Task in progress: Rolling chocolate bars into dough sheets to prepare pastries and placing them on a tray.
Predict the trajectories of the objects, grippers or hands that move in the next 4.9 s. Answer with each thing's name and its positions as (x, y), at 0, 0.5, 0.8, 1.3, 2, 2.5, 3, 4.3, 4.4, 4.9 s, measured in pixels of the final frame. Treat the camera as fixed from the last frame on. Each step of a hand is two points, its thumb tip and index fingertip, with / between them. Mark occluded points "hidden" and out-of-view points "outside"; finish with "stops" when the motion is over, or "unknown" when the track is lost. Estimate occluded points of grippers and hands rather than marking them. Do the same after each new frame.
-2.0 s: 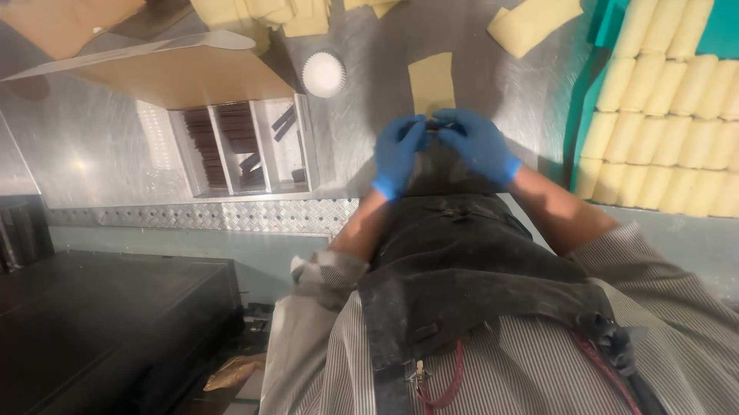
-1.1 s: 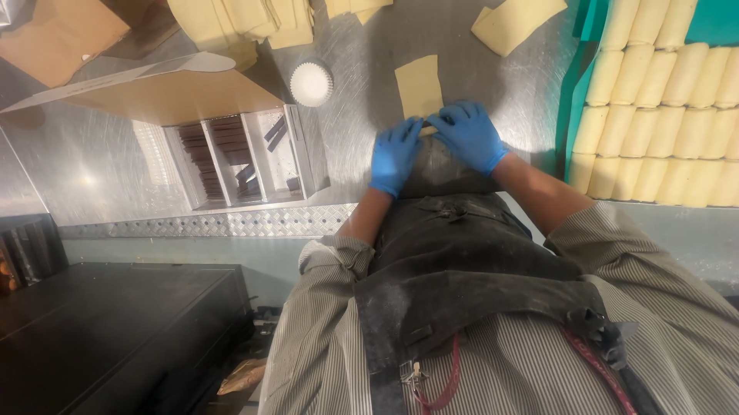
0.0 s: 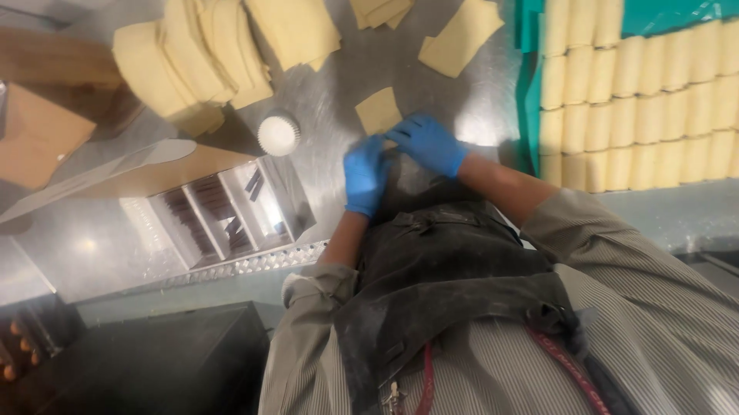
yellow dough sheet: (380, 115) (376, 130) (373, 130) (371, 131) hidden hidden outside (617, 49) stops
yellow dough sheet: (461, 37) (461, 37) (461, 37) (461, 37) (461, 37) (461, 37) (461, 37) (409, 143) (407, 151) (412, 138)
left hand: (391, 156)/(380, 134) (386, 162)/(378, 141) (377, 154)/(379, 135) (381, 146)/(377, 130) (355, 180)/(346, 162) (348, 133)/(381, 117) (440, 119)/(450, 106) (395, 142)/(401, 135) (407, 157)/(403, 147) (403, 170)/(407, 158)
right hand: (394, 148)/(393, 137) (390, 146)/(392, 136) (391, 151)/(389, 139) (388, 147)/(383, 134) (362, 125)/(363, 76) (399, 119)/(403, 118) outside (427, 181)/(425, 165) (425, 172)/(421, 149) (424, 94)/(418, 94)

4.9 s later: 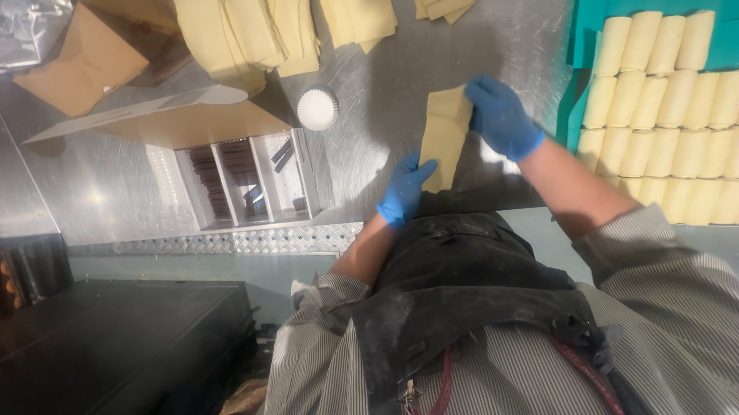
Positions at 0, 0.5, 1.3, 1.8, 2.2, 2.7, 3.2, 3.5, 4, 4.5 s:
yellow dough sheet: (445, 136) (426, 126) (426, 119) (426, 119) (426, 119) (426, 119) (434, 109) (438, 108) (426, 128) (426, 128)
dark chocolate stick: (281, 150) (281, 150) (276, 158) (424, 148) (427, 151) (430, 151) hidden hidden hidden hidden
dark chocolate stick: (284, 159) (284, 159) (284, 159) (284, 159) (284, 159) (284, 159) (284, 159) (284, 159) (279, 165) (274, 170)
left hand: (432, 164)/(437, 154) (422, 174)/(430, 177) (272, 171)/(270, 172) (413, 153)/(415, 149) (414, 151)/(415, 150) (422, 170)/(417, 156) (416, 141)/(414, 135) (442, 178)/(440, 147) (312, 166)/(306, 149) (274, 174)/(273, 182)
right hand: (467, 92)/(460, 92) (423, 97)/(424, 68) (478, 139)/(470, 132) (436, 149)/(434, 142) (438, 146)/(437, 143) (439, 164)/(440, 148) (445, 136)/(451, 134) (440, 169)/(446, 149) (444, 172)/(446, 150) (469, 161)/(470, 151)

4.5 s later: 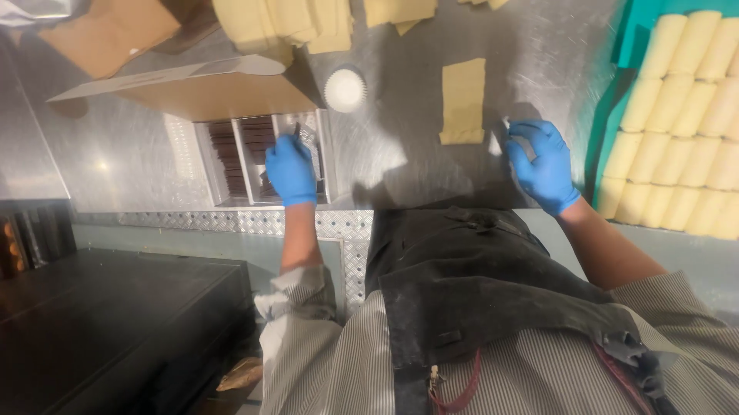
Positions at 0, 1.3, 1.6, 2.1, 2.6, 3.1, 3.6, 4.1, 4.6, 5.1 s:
yellow dough sheet: (463, 101) (469, 94) (469, 90) (475, 84) (475, 81) (473, 77) (461, 54) (556, 35) (709, 5) outside
left hand: (297, 136)/(295, 144) (454, 140)/(460, 124) (459, 132)/(461, 117) (464, 126)/(473, 105) (468, 117)/(473, 103) (464, 107)/(464, 86) (437, 130)/(428, 103) (411, 85)/(438, 65) (549, 71)/(584, 12) (483, 103)/(481, 81)
right hand: (506, 141)/(509, 131) (471, 141)/(475, 127) (473, 130)/(478, 124) (475, 123)/(481, 111) (480, 104)/(484, 100) (487, 94)/(482, 84) (445, 69)/(464, 16) (438, 112)/(442, 103) (689, 59)/(699, 10) outside

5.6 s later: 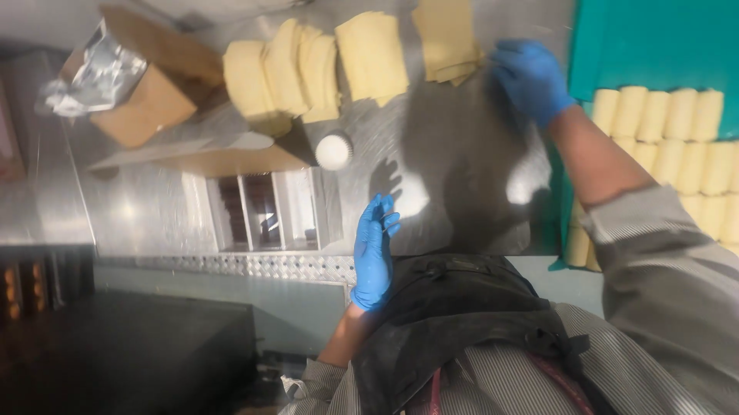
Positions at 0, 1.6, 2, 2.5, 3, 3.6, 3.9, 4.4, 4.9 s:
yellow dough sheet: (446, 37) (418, 189) (425, 194) (425, 182) (413, 184) stops
dark chocolate stick: hidden hidden hidden hidden hidden hidden (271, 219) (418, 210) (417, 206)
left hand: (374, 223)/(381, 197) (410, 216)/(410, 206) (432, 223)/(418, 196) (451, 249)/(447, 205) (281, 246)/(273, 236) (236, 246)/(235, 246) (293, 227)/(296, 223) (410, 208)/(412, 205) (409, 209)/(406, 206)
right hand: (498, 68)/(493, 53) (424, 175)/(424, 169) (415, 175)/(416, 168) (410, 146)/(410, 138) (410, 182)/(401, 161) (461, 186)/(455, 179) (443, 196)/(436, 190) (425, 206)/(423, 203) (424, 207)/(425, 203)

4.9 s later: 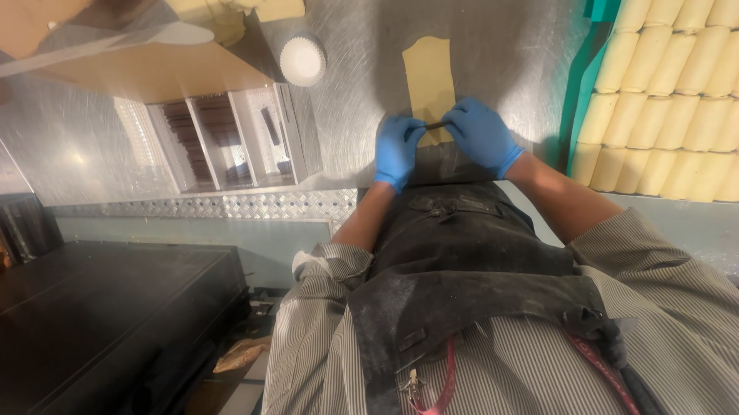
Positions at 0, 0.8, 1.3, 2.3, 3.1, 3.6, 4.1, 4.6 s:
dark chocolate stick: (270, 126) (270, 126) (270, 126) (270, 126) (429, 121) (430, 118) hidden hidden
left hand: (425, 128)/(422, 125) (428, 128)/(423, 127) (420, 126)/(416, 124) (287, 130)/(286, 119) (428, 124)/(424, 119) (419, 134)/(416, 114) (433, 134)/(434, 117) (427, 126)/(430, 107)
right hand: (444, 127)/(446, 122) (448, 126)/(450, 125) (448, 133)/(452, 126) (449, 146)/(451, 118) (437, 123)/(434, 114) (439, 117)/(441, 115) (439, 138)/(440, 113) (436, 114)/(447, 113)

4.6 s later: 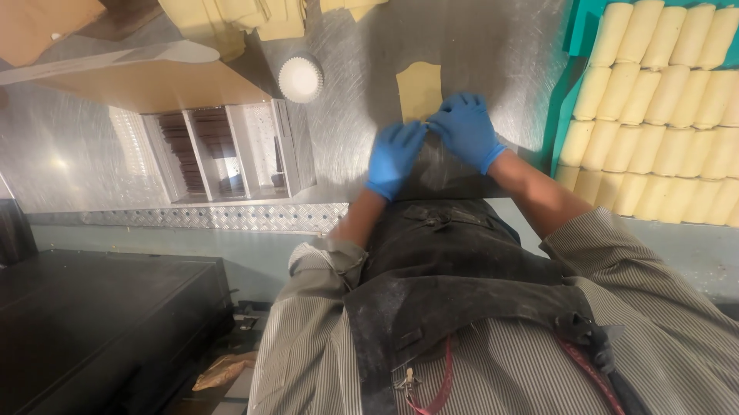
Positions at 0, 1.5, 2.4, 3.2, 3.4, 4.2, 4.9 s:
yellow dough sheet: (419, 95) (425, 78) (429, 44) (453, 117) (537, 89) hidden hidden
left hand: (418, 136)/(422, 118) (414, 93)/(410, 82) (377, 154)/(383, 141) (383, 122)/(419, 97) (450, 75)/(492, 35) (394, 91)/(406, 72) (214, 176)/(203, 145)
right hand: (427, 125)/(437, 124) (432, 98)/(424, 76) (408, 44)/outside (450, 129)/(450, 53) (511, 90)/(508, 85) outside (441, 14)/outside

